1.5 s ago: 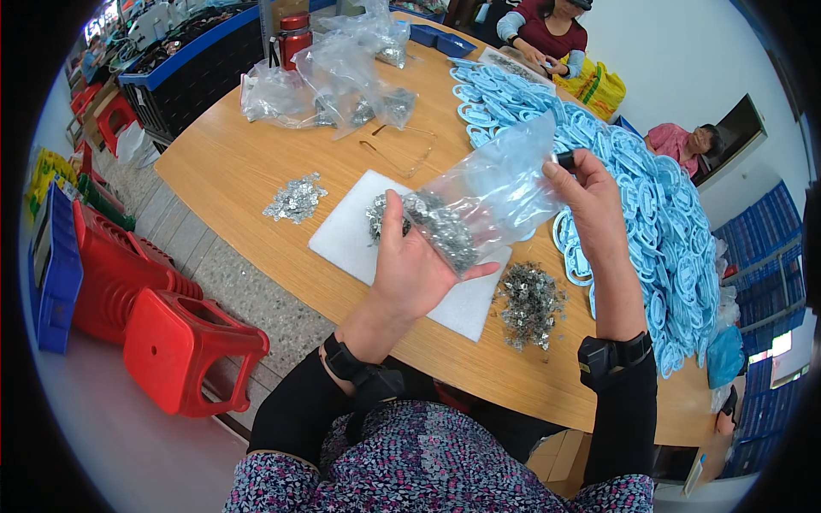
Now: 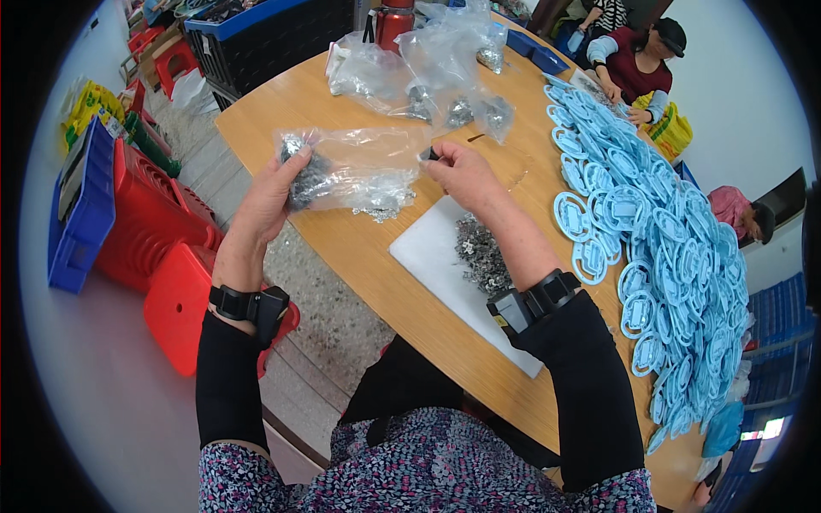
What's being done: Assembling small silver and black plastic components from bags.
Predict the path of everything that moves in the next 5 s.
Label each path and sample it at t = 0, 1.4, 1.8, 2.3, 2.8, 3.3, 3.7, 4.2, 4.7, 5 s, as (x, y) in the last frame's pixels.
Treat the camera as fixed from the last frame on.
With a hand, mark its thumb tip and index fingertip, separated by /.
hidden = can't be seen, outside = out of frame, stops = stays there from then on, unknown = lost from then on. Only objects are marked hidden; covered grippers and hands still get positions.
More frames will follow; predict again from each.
clear plastic bag of small metal parts: (346, 169) (335, 158) (332, 154) (328, 161) (326, 167) (328, 169) (328, 172) (329, 165) (377, 150) (544, 107)
left hand: (306, 145)/(318, 141) (284, 130)/(304, 122) (273, 130)/(293, 118) (267, 139)/(285, 128) (264, 150)/(283, 139) (266, 162)/(282, 150) (262, 164)/(280, 152) (274, 183)/(307, 168) (306, 164)/(345, 150) (350, 114)/(360, 119)
right hand: (421, 168)/(424, 168) (408, 161)/(412, 158) (406, 153)/(408, 152) (400, 154)/(405, 152) (398, 154)/(402, 151) (396, 150)/(401, 146) (395, 151)/(401, 149) (335, 95)/(350, 83) (396, 152)/(389, 149) (572, 113)/(550, 117)

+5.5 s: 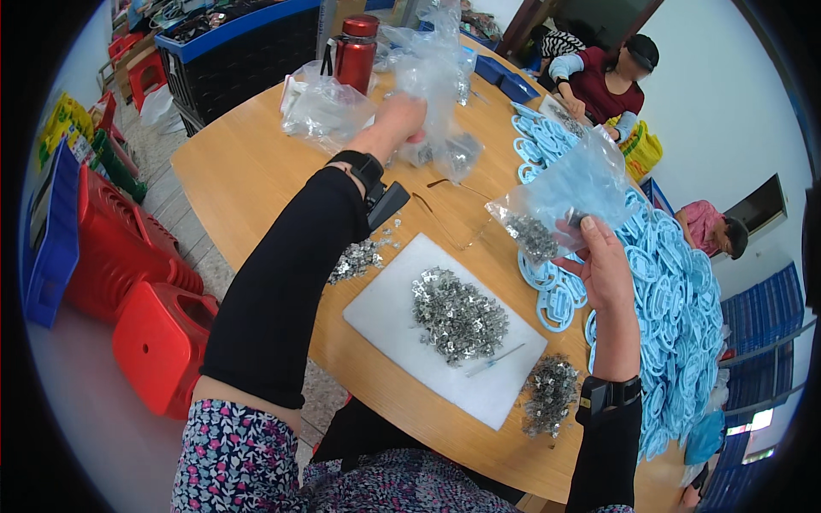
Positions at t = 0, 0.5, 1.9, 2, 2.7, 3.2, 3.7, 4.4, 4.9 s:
clear plastic bag of small metal parts: (564, 199) (553, 216) (422, 84) stops
crumpled clear bag of silver parts: (344, 118) (355, 125) (375, 114) stops
small pile of flat silver pieces: (354, 259) (354, 259) (353, 269) (352, 265) (347, 243) stops
left hand: (433, 107)/(415, 108) (378, 120)/(351, 161) (396, 242)/(406, 218) (390, 254)/(403, 235) (358, 231)/(367, 225) (459, 419)/(487, 396) (474, 423)/(491, 415) (461, 417)/(474, 413) (449, 420)/(472, 411)
right hand: (589, 219)/(570, 218) (580, 229)/(560, 229) (602, 329)/(593, 319) (609, 358)/(601, 347) (546, 506)/(538, 511) (493, 493)/(496, 486) (462, 430)/(457, 415) (409, 385)/(401, 368) (462, 473)/(470, 468)

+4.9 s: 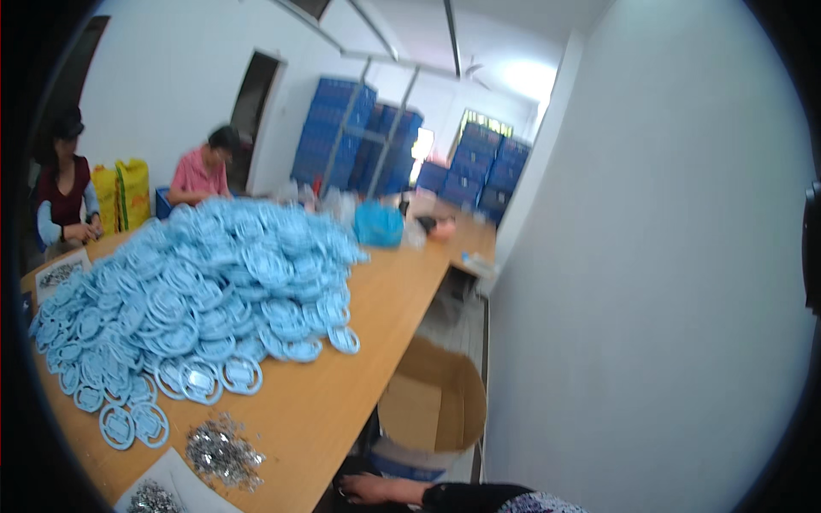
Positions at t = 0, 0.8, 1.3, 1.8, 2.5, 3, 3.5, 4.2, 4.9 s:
right hand: (345, 502)/(340, 493) (336, 456)/(330, 450) (630, 360)/(624, 355) unknown

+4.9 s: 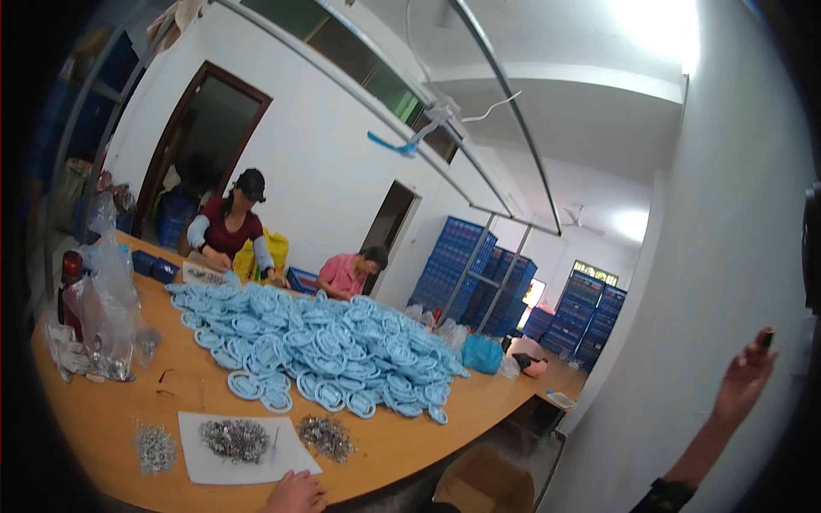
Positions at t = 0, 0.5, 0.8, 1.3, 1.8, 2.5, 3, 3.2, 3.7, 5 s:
thin-framed eyeglasses: (183, 386) (183, 386) (183, 386) (183, 386) (183, 386) (183, 386) (183, 386) (183, 386) (183, 386) (383, 449)
open cardboard box: (485, 485) (485, 485) (485, 485) (480, 489) (477, 491) (450, 498) (407, 444) stops
left hand: (322, 500)/(321, 493) (325, 502)/(323, 491) (321, 506)/(322, 496) (316, 503)/(311, 486) (324, 509)/(311, 475) (322, 511)/(303, 487) (317, 496)/(314, 481) (267, 465)/(268, 455) (188, 372)/(187, 369) (343, 439)/(347, 436)
right hand: (768, 357)/(767, 332) (449, 424)/(445, 433) (443, 485)/(446, 484) outside outside outside (388, 424)/(386, 419) (343, 422)/(348, 419) (319, 428)/(320, 423) (420, 413)/(418, 412)

